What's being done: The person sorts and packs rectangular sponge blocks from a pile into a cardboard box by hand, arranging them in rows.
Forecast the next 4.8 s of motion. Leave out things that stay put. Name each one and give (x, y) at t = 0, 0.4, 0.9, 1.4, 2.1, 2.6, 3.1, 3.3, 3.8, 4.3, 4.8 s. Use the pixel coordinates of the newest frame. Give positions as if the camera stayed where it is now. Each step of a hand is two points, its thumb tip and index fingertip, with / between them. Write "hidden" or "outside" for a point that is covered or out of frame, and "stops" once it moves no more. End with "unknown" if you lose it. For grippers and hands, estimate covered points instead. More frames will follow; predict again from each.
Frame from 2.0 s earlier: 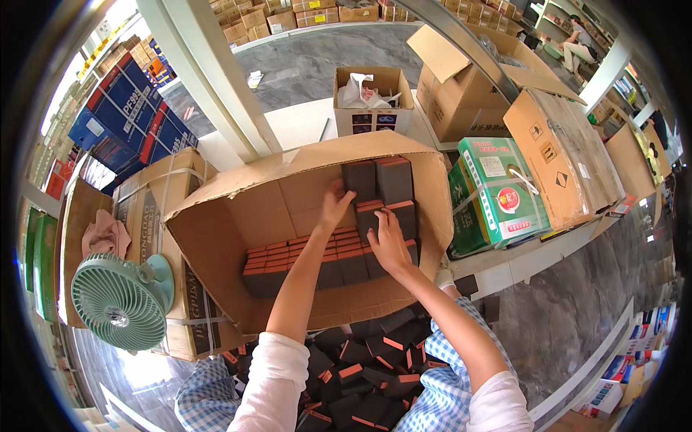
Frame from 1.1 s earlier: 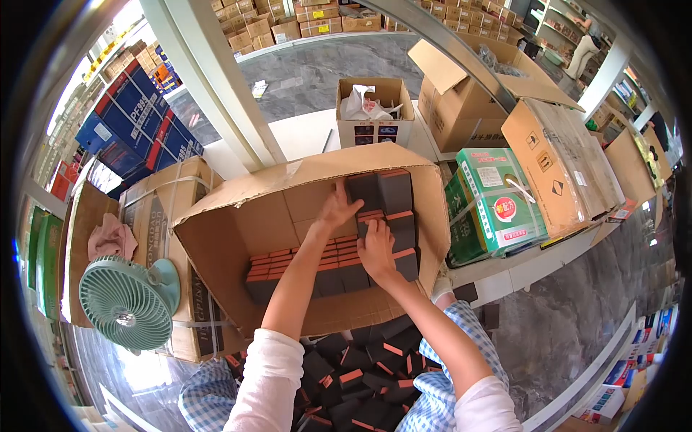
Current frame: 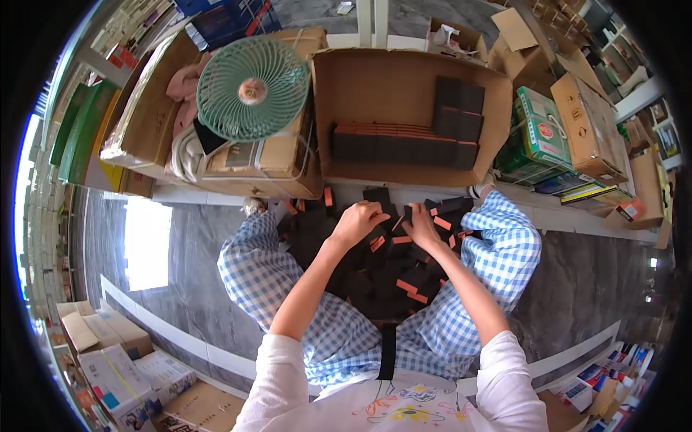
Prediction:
black and orange sponge block: hidden (376, 239) (393, 217) (382, 224) (385, 227) (391, 222) (383, 201) (393, 203) (403, 203) (405, 202) (406, 198)
left hand: (385, 216)/(375, 216) (380, 228)/(384, 224) (395, 233)/(400, 223) (388, 235)/(391, 227) (389, 239)/(393, 228) (389, 233)/(385, 217) (381, 213)/(372, 201) (387, 213)/(378, 197) (395, 216)/(387, 193) (394, 222)/(394, 195) (397, 220)/(397, 193)
right hand: (405, 223)/(412, 204) (434, 234)/(443, 216) (450, 219)/(445, 201) (445, 219)/(442, 209) (443, 222)/(442, 210) (402, 222)/(401, 212) (429, 227)/(436, 210) (431, 240)/(436, 218) (432, 231)/(432, 216) stops

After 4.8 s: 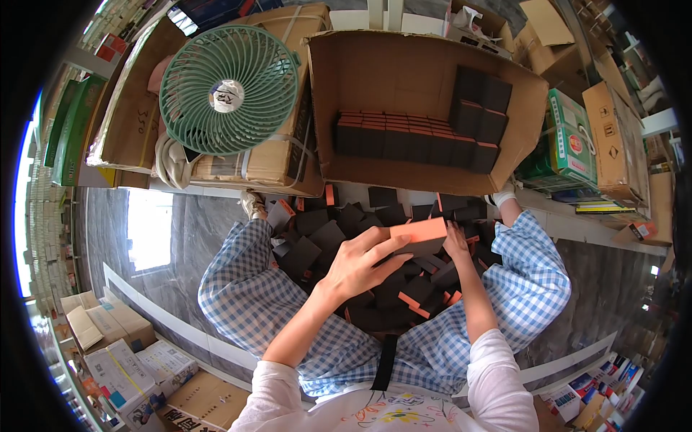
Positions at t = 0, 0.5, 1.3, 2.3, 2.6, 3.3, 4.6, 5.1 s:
black and orange sponge block: (417, 237) (421, 237) (397, 239) (406, 234) (405, 236) (414, 232) (405, 228) (412, 232)
black and orange sponge block: hidden hidden (439, 235) (423, 247) (422, 239) (416, 242) (425, 228) (429, 232)
left hand: (404, 257)/(407, 235) (407, 256)/(406, 223) (385, 236)/(371, 210) (392, 238)/(392, 202) (387, 239)/(391, 196) (405, 236)/(393, 218) (381, 215)/(386, 215) (388, 223)/(393, 215)
right hand: (441, 237)/(444, 224) (439, 231)/(443, 220) (462, 231)/(452, 234) (444, 230)/(434, 236) (441, 234)/(434, 238) (419, 245)/(420, 241) (434, 233)/(427, 227) (436, 234)/(425, 225)

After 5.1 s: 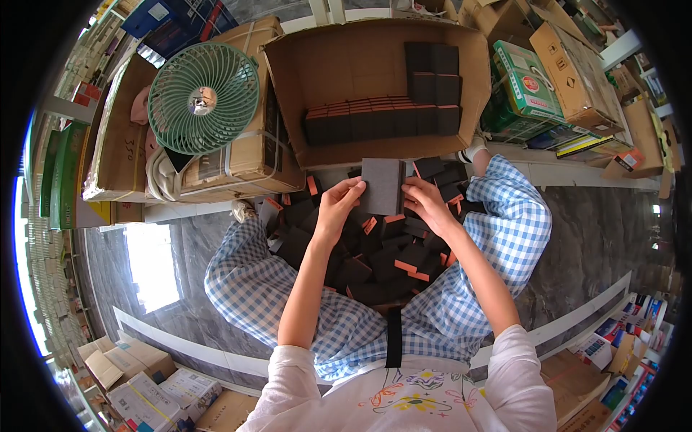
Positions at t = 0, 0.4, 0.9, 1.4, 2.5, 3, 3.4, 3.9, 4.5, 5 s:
black and orange sponge block: (381, 186) (381, 186) (383, 185) (389, 160) (421, 56) stops
black and orange sponge block: (400, 187) (401, 188) (395, 173) (390, 157) (422, 55) (420, 53) (421, 55) hidden hidden hidden
left hand: (359, 184)/(364, 179) (362, 185)/(363, 177) (365, 185)/(366, 179) (373, 166)/(366, 155) (414, 60)/(399, 53) (416, 60)/(405, 49) (418, 65)/(406, 54) (410, 90)/(394, 71) (369, 191)/(360, 170) (375, 240)/(372, 226)
right hand: (407, 187)/(397, 183) (407, 185)/(397, 181) (408, 185)/(397, 178) (412, 157)/(408, 147) (439, 64)/(436, 61) (458, 69)/(455, 65) (450, 76)/(447, 71) (443, 82)/(448, 65) (403, 198)/(408, 182) (396, 252)/(402, 232)

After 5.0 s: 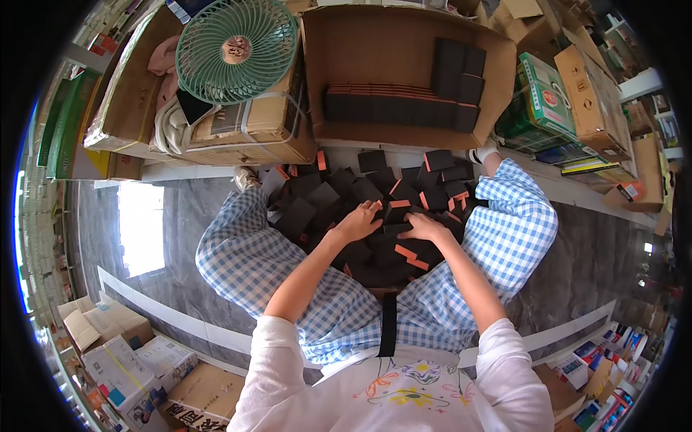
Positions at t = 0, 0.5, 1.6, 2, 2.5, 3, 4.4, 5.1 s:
black and orange sponge block: hidden (361, 253) (358, 250) (374, 185) (384, 168) (384, 189) (386, 184) (347, 162)
black and orange sponge block: (411, 245) (410, 244) (408, 237) (410, 199) (408, 187) (401, 189) (405, 175) (394, 182)
left hand: (381, 222)/(380, 207) (374, 238)/(372, 229) (374, 242)/(374, 229) (359, 196)/(354, 186) (366, 179)/(371, 178) (377, 197)/(375, 186) (388, 204)/(378, 173) (362, 164)/(338, 153)
right hand: (399, 238)/(406, 219) (397, 249)/(404, 225) (397, 240)/(402, 234) (418, 189)/(403, 183) (422, 176)/(408, 169) (395, 194)/(407, 163) (403, 197)/(403, 161) (386, 201)/(399, 166)

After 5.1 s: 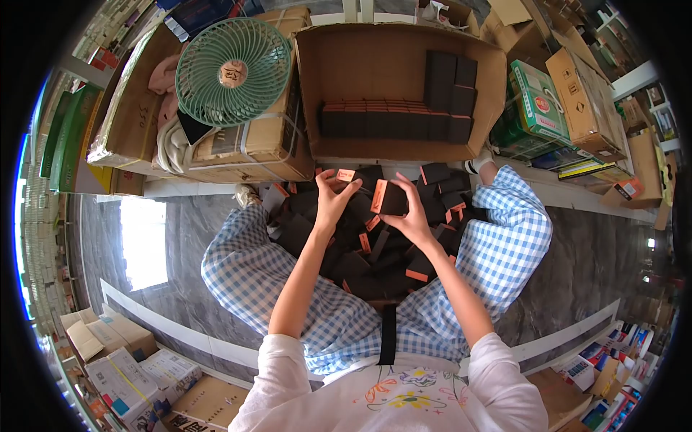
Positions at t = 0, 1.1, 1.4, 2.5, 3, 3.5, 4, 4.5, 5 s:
black and orange sponge block: (344, 179) (377, 191) (373, 188) (380, 185) (386, 180) (388, 182) (398, 189) stops
left hand: (358, 181)/(335, 170) (384, 198)/(373, 190) (394, 208)/(372, 183) (384, 213)/(372, 176) (385, 206)/(366, 165) (380, 208)/(372, 166) (385, 214)/(391, 179) stops
right hand: (383, 216)/(393, 182) (391, 210)/(405, 184) (396, 206)/(416, 179) (383, 213)/(402, 178) (384, 210)/(403, 176) (379, 216)/(401, 177) (410, 190)/(405, 173) (411, 188)/(402, 178) (407, 191)/(401, 176)

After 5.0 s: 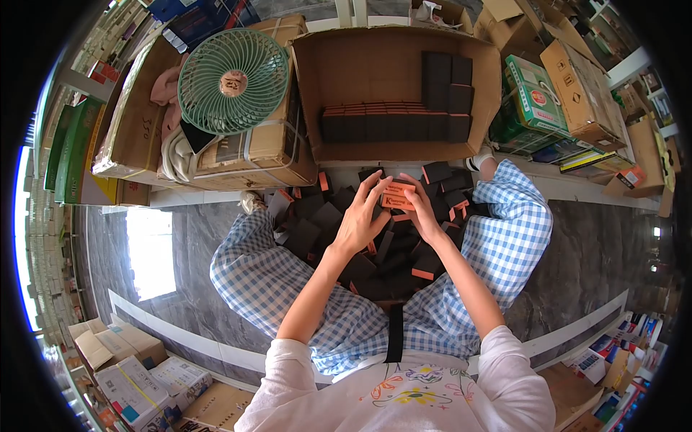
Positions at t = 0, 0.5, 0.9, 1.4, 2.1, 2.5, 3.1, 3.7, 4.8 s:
black and orange sponge block: (399, 189) (389, 193) (391, 190) (392, 190) (396, 190) (387, 196) (379, 166) (399, 113) (412, 92)
black and orange sponge block: (397, 202) (388, 206) (391, 204) (390, 204) (391, 203) (382, 214) (381, 188) hidden hidden
left hand: (386, 213)/(389, 178) (376, 215)/(374, 180) (386, 212)/(370, 175) (388, 205)/(377, 174) (388, 202)/(382, 171) (363, 189)/(373, 196) (368, 178)/(364, 175) (392, 125)/(380, 116) (407, 98)/(393, 79)
right hand: (408, 190)/(402, 176) (399, 194)/(389, 185) (403, 192)/(395, 184) (403, 193)/(395, 184) (403, 195)/(401, 184) (386, 216)/(403, 176) (391, 181)/(394, 165) (406, 124)/(411, 115) (422, 109)/(428, 105)

